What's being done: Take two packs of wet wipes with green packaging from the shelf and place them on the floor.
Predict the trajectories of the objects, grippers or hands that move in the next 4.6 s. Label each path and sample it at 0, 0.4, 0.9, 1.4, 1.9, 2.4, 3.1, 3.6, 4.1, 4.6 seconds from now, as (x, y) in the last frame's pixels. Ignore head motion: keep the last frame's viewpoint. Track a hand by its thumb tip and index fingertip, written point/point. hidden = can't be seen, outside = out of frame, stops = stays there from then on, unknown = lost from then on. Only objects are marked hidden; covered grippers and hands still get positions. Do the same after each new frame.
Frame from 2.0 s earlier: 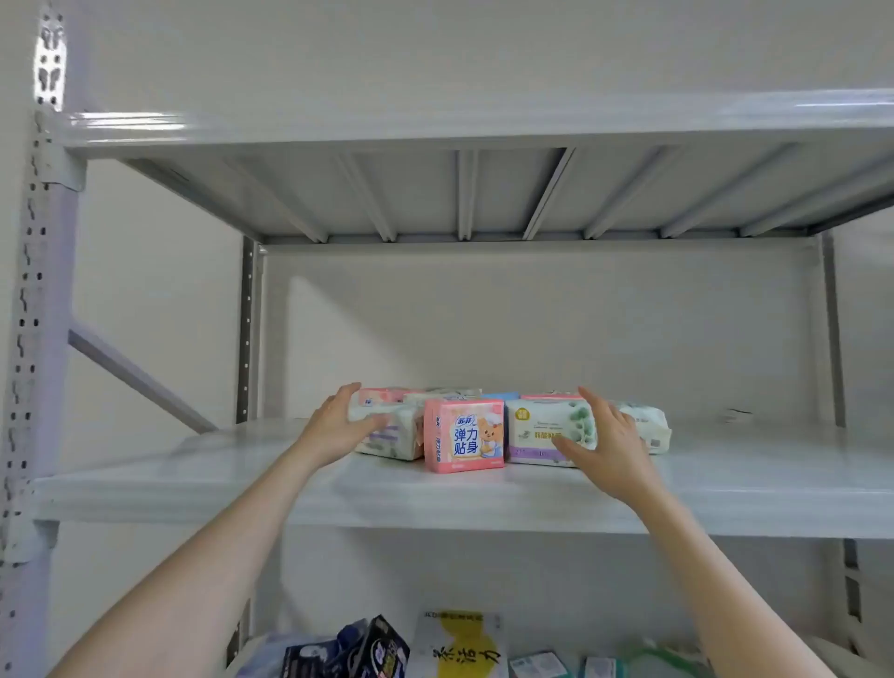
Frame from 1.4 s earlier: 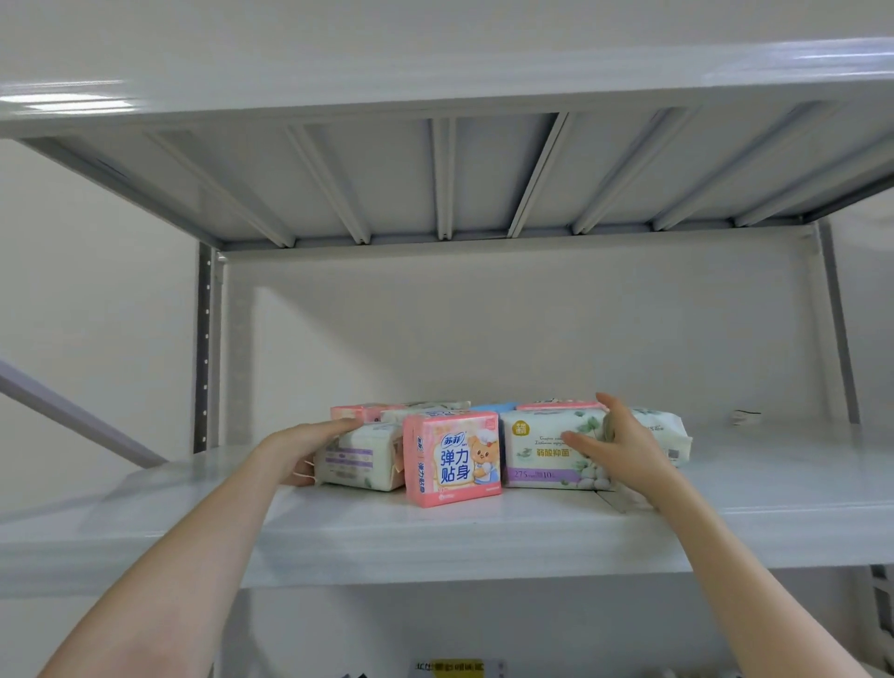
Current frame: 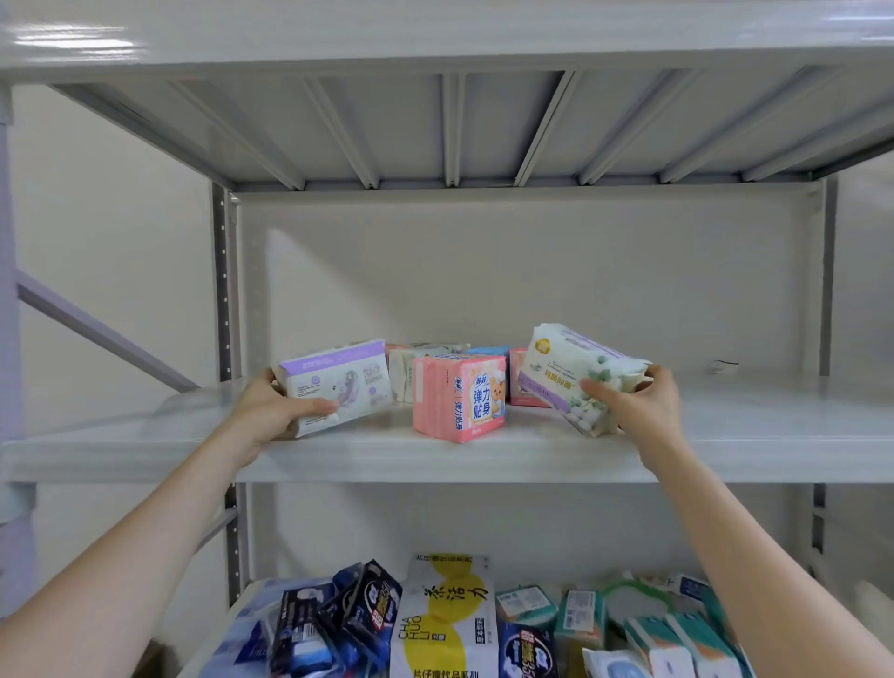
pale green wipes pack with purple stripe: (335, 387) (298, 399) outside outside outside outside outside outside outside outside
pale green wipes pack with purple stripe: (581, 379) (629, 407) (709, 651) outside outside outside outside outside outside outside
left hand: (336, 411)/(312, 381) (314, 438)/(293, 405) outside outside unknown
right hand: (580, 384)/(622, 370) (635, 434)/(691, 422) outside/(800, 666) outside outside outside outside outside outside outside

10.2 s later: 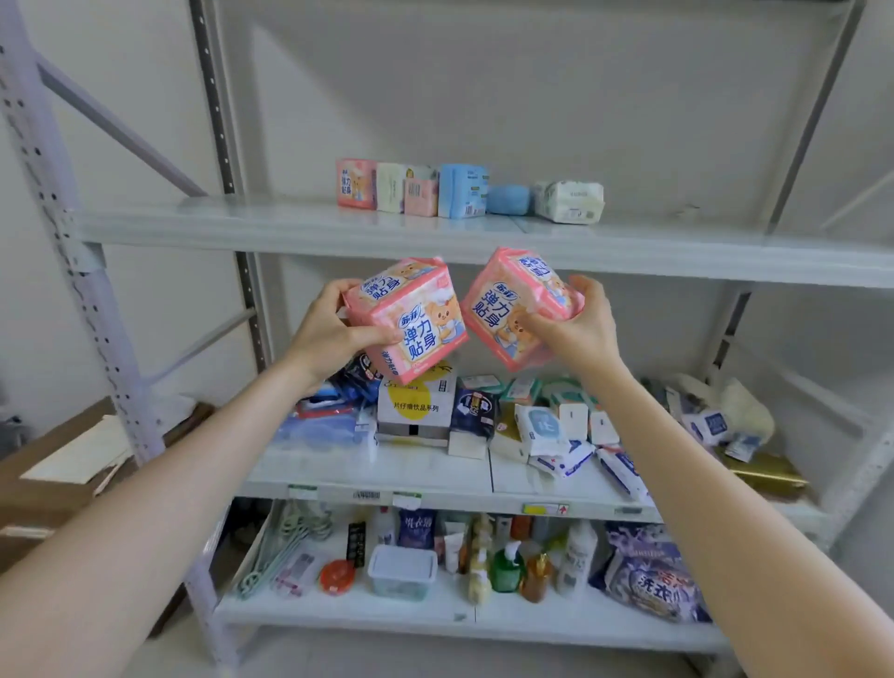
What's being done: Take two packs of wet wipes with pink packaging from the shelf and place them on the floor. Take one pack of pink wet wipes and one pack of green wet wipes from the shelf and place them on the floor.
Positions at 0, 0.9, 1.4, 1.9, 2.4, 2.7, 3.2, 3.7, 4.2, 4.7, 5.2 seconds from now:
pink wipes pack with bear: (407, 319) outside outside outside outside outside outside outside outside stops
pink wipes pack with bear: (520, 308) outside outside outside outside outside outside stops
left hand: (401, 338)/(372, 294) outside/(374, 671) outside outside outside outside outside outside outside outside (292, 607)/(307, 547)
right hand: (519, 315)/(567, 279) outside/(532, 677) outside outside outside outside outside outside outside outside (360, 608)/(388, 542)

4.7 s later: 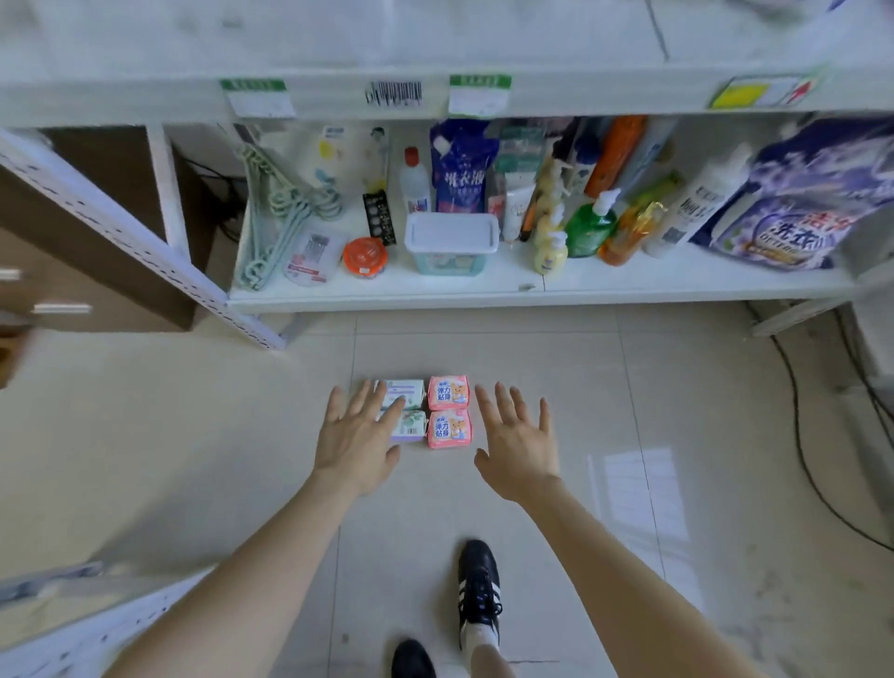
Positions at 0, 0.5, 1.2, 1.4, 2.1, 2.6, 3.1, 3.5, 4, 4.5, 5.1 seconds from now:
left hand: (398, 439)/(400, 389) (296, 301)/(283, 150) unknown
right hand: (477, 440)/(484, 377) (472, 289)/(537, 104) unknown

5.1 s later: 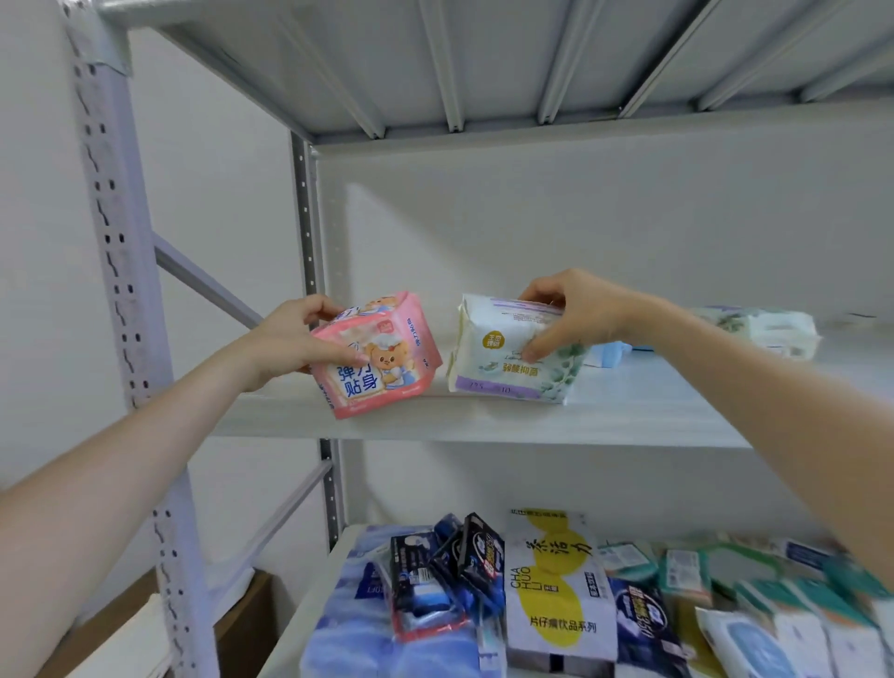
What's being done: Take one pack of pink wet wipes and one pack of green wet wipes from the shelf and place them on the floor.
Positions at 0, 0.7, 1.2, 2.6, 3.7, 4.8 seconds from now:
pink wipes pack with bear: (377, 355) (409, 625) outside outside outside outside
pale green wipes pack with purple stripe: (517, 350) outside hidden outside outside outside
left hand: (367, 367)/(354, 327) (391, 674)/(353, 557) outside outside outside outside
right hand: (526, 360)/(516, 320) outside/(702, 609) outside outside outside outside

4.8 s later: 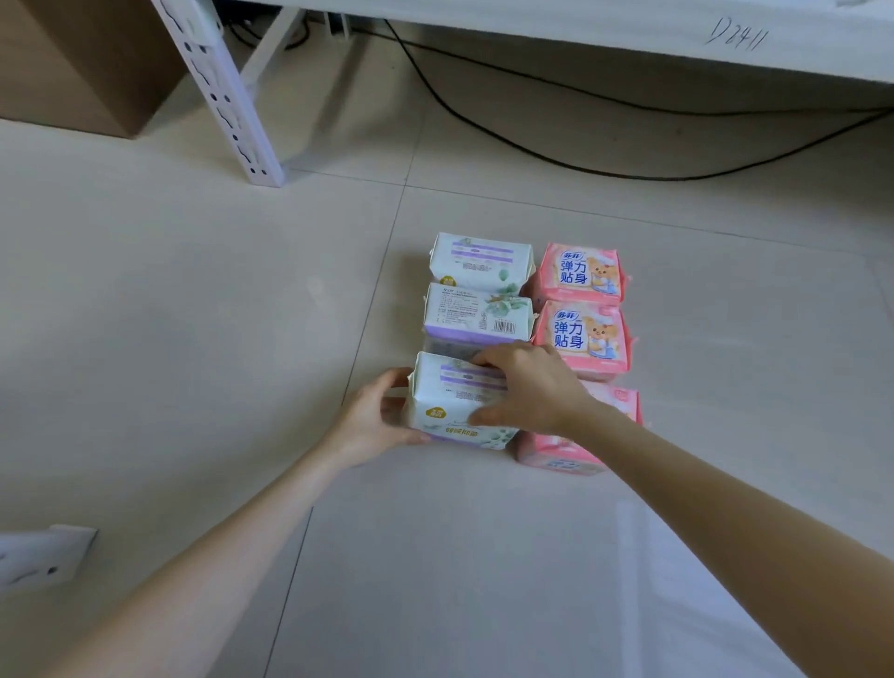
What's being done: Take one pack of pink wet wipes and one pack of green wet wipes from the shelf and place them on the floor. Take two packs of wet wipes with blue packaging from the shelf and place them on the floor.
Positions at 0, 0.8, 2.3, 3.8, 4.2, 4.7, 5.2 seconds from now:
pale green wipes pack with purple stripe: (464, 400) (462, 380) hidden hidden hidden hidden hidden
left hand: (429, 442)/(422, 376) (428, 418)/(426, 370) unknown
right hand: (470, 414)/(472, 363) (471, 400)/(477, 346) unknown

